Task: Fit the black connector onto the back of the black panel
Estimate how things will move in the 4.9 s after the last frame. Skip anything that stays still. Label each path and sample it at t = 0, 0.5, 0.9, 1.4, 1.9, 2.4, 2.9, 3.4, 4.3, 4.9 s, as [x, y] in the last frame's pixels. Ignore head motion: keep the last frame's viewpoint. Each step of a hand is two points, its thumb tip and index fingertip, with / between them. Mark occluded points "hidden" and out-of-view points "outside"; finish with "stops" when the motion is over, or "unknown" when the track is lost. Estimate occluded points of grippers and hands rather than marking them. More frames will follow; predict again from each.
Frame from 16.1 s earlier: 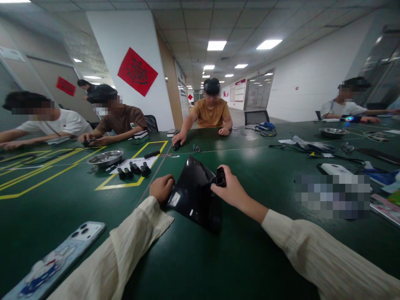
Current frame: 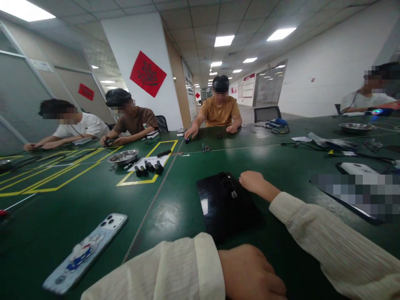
black panel with connector mount: [227, 206] [227, 206] [227, 206] [227, 206] [225, 210] [231, 196] [235, 193] [232, 196] [230, 199] [230, 199]
left hand: outside [229, 213]/[246, 239] [226, 208]/[240, 237] [230, 206]/[234, 226] [195, 175]/[199, 184] [192, 176]/[194, 184] [217, 192]/[214, 200] [218, 193]/[215, 198] [218, 193]/[216, 204] [218, 193]/[217, 204]
right hand: [240, 178]/[243, 183] [237, 199]/[236, 204] [234, 214]/[230, 215] [236, 213]/[228, 211] [220, 180]/[221, 166] [239, 167]/[234, 167] [246, 180]/[241, 177] [242, 185]/[237, 182] stops

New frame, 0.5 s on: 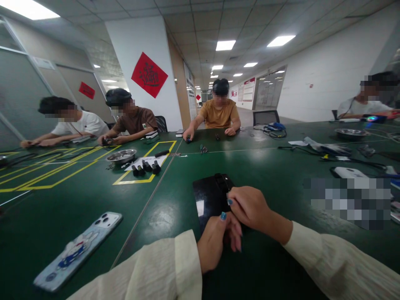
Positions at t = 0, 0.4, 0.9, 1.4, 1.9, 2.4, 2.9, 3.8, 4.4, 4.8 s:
black panel with connector mount: [213, 197] [213, 197] [213, 197] [219, 209] [226, 196] [230, 193] [226, 196] [224, 199] stops
left hand: [222, 212]/[239, 238] [220, 208]/[233, 237] [224, 206]/[227, 226] [191, 175]/[195, 184] [188, 176]/[191, 184] [212, 193]/[209, 200] [213, 193]/[210, 198] [214, 193]/[212, 204] stops
right hand: [230, 199]/[230, 205] [227, 214]/[224, 215] [229, 213]/[222, 211] [216, 180]/[218, 167] [235, 169]/[230, 168] [242, 181]/[237, 179] [238, 186]/[233, 183] stops

